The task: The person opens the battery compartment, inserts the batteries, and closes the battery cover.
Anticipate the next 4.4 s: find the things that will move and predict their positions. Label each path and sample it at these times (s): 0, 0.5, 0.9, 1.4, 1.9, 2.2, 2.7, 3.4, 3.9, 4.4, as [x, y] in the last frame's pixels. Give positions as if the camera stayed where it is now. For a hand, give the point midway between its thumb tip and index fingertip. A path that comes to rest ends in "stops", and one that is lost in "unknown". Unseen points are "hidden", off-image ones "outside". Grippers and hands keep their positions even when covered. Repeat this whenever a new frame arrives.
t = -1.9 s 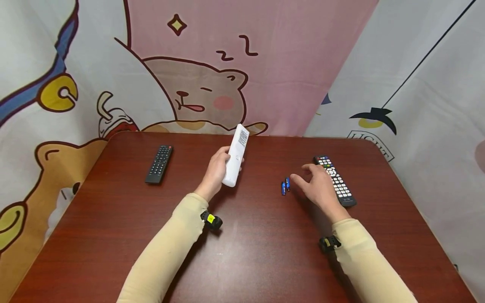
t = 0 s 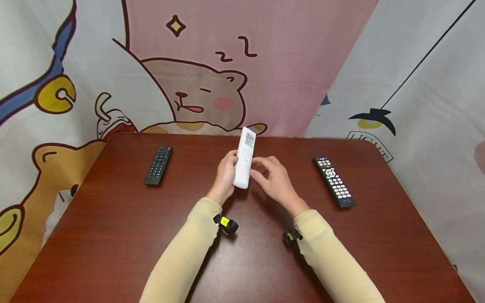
white battery cover: [243, 173] [243, 173] [244, 174] [245, 175] [249, 173] [250, 172] [252, 171] [262, 173] [270, 173] [278, 174]
right hand: [257, 167] [253, 165] [254, 165] [255, 166] [259, 164] [262, 164] [265, 164] [275, 165] [284, 166] [290, 167]

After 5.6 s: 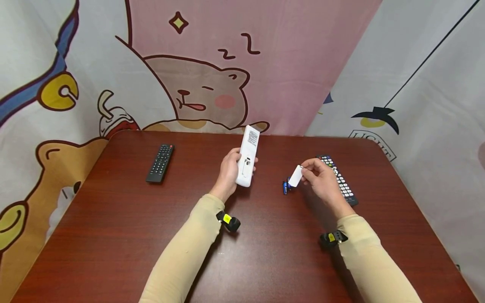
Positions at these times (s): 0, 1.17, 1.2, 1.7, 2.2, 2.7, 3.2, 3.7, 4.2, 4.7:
white battery cover: [296, 176] [305, 185] [305, 185] [307, 189] stops
right hand: [308, 168] [315, 176] [315, 176] [315, 180] [315, 181] [314, 181] [309, 179] [303, 179] [298, 180] [295, 181]

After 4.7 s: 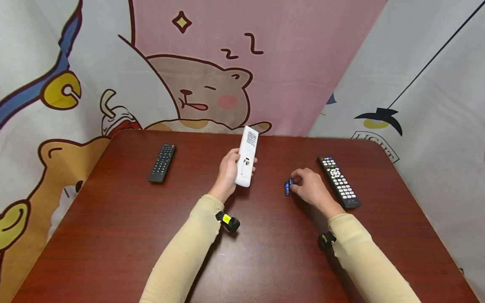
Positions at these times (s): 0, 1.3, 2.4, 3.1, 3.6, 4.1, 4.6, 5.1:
blue battery: [291, 182] [290, 181] [284, 176] [274, 175] [270, 174] [265, 174] [261, 173] [258, 174]
right hand: [297, 182] [300, 182] [293, 178] [285, 178] [280, 177] [276, 176] [272, 177] [269, 177]

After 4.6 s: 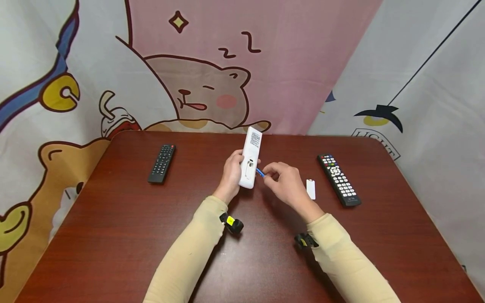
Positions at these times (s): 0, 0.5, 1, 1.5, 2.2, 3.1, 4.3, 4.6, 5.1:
right hand: [271, 176] [268, 176] [265, 175] [260, 176] [259, 176] [259, 179] [261, 179] stops

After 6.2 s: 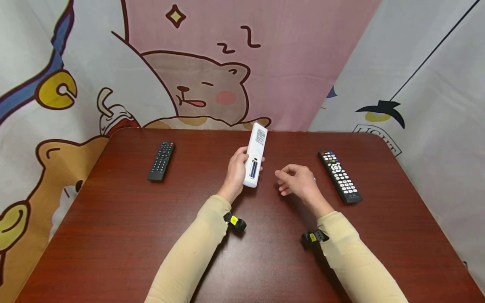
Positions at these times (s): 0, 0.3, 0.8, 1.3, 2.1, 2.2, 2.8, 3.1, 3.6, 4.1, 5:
blue battery: hidden hidden [287, 187] [287, 187] [287, 189] [287, 189] [288, 190] [288, 190] [285, 188] [281, 185] [273, 181]
right hand: [283, 175] [286, 174] [290, 176] [292, 177] [291, 179] [292, 179] [292, 179] [292, 179] [292, 177] [288, 176] [279, 171]

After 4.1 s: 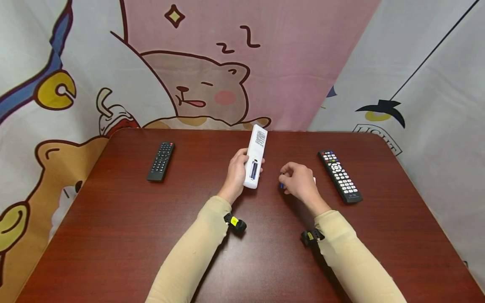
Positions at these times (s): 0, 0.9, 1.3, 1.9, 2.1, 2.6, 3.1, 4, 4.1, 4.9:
blue battery: [281, 185] [273, 181] [268, 178] [265, 176] [262, 175] [260, 174] [257, 174] stops
right hand: [288, 176] [279, 171] [275, 169] [272, 167] [270, 166] [267, 165] [265, 165] [263, 165] stops

